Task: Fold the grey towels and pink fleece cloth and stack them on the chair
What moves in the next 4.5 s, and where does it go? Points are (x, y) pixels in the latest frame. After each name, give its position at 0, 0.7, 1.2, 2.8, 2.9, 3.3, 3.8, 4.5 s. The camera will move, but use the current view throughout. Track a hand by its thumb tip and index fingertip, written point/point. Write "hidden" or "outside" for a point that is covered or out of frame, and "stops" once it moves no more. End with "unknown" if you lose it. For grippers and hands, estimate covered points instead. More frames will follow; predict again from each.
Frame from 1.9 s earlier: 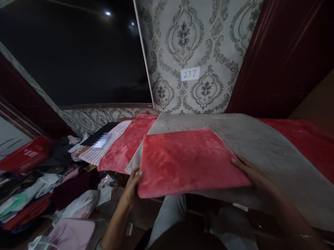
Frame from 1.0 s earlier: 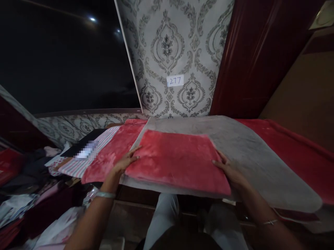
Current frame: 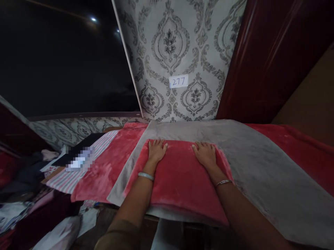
left hand: (166, 145)/(164, 141) (163, 144)/(163, 141) (157, 148)/(155, 143) (150, 148)/(147, 140) (146, 153)/(142, 144) (134, 180)/(131, 169) (136, 177)/(132, 166) (129, 182)/(121, 169)

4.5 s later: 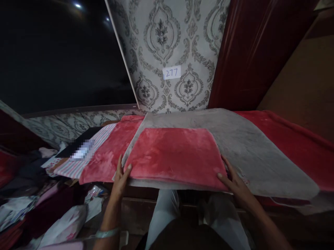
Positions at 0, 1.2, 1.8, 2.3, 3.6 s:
pink fleece cloth: (176, 156) (175, 154) (183, 153) (176, 157) (177, 156)
left hand: (130, 164)/(122, 154) (130, 170)/(134, 161) (121, 111)/(122, 112) (148, 129)/(148, 129) (149, 136)/(147, 133)
right hand: (217, 171)/(220, 155) (217, 171)/(212, 160) (235, 100)/(232, 106) (200, 125)/(200, 124) (198, 135)/(201, 131)

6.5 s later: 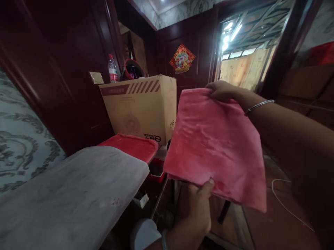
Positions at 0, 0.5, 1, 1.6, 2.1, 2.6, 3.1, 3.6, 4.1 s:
pink fleece cloth: (214, 142) (212, 156) (211, 157) (214, 156) (213, 158) (182, 153) hidden hidden hidden
left hand: (213, 181)/(202, 173) (211, 177)/(205, 173) (210, 175)/(208, 177) (182, 165)/(187, 154) (159, 187)/(167, 172) outside outside outside unknown
right hand: (211, 96)/(206, 92) (197, 116)/(195, 116) unknown

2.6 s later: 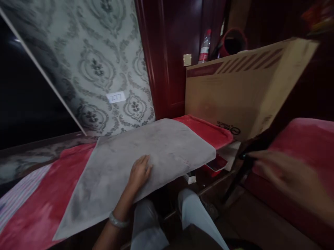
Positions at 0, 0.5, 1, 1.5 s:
left hand: (150, 165)/(150, 156) (122, 187)/(119, 177) (117, 183)/(112, 175) (92, 193)/(82, 189)
right hand: (255, 167)/(243, 157) (165, 164)/(164, 156) (167, 167)/(166, 159) (168, 168)/(167, 159)

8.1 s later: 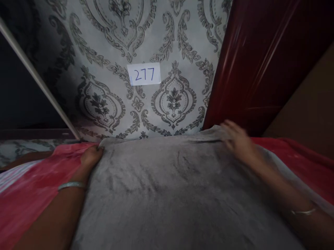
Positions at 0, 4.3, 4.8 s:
grey towel: (172, 187) outside outside
left hand: (102, 148)/(100, 148) outside outside/(25, 234)
right hand: (223, 141)/(219, 125) outside outside

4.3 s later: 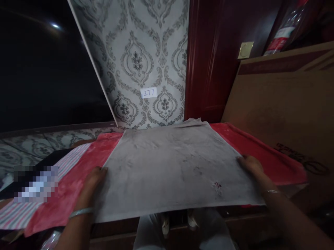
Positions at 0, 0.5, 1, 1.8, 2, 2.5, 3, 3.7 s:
left hand: (107, 167)/(105, 171) (112, 162)/(110, 159) (162, 156)/(160, 150) (121, 161)/(122, 156) (126, 156)/(127, 152) (145, 149)/(145, 150) (144, 149)/(145, 150) (142, 142)/(144, 145)
right hand: (239, 157)/(241, 157) (236, 155)/(234, 151) (177, 155)/(175, 149) (219, 154)/(220, 149) (218, 151)/(217, 148) (191, 146)/(190, 143) (192, 146)/(190, 145) (183, 149)/(180, 142)

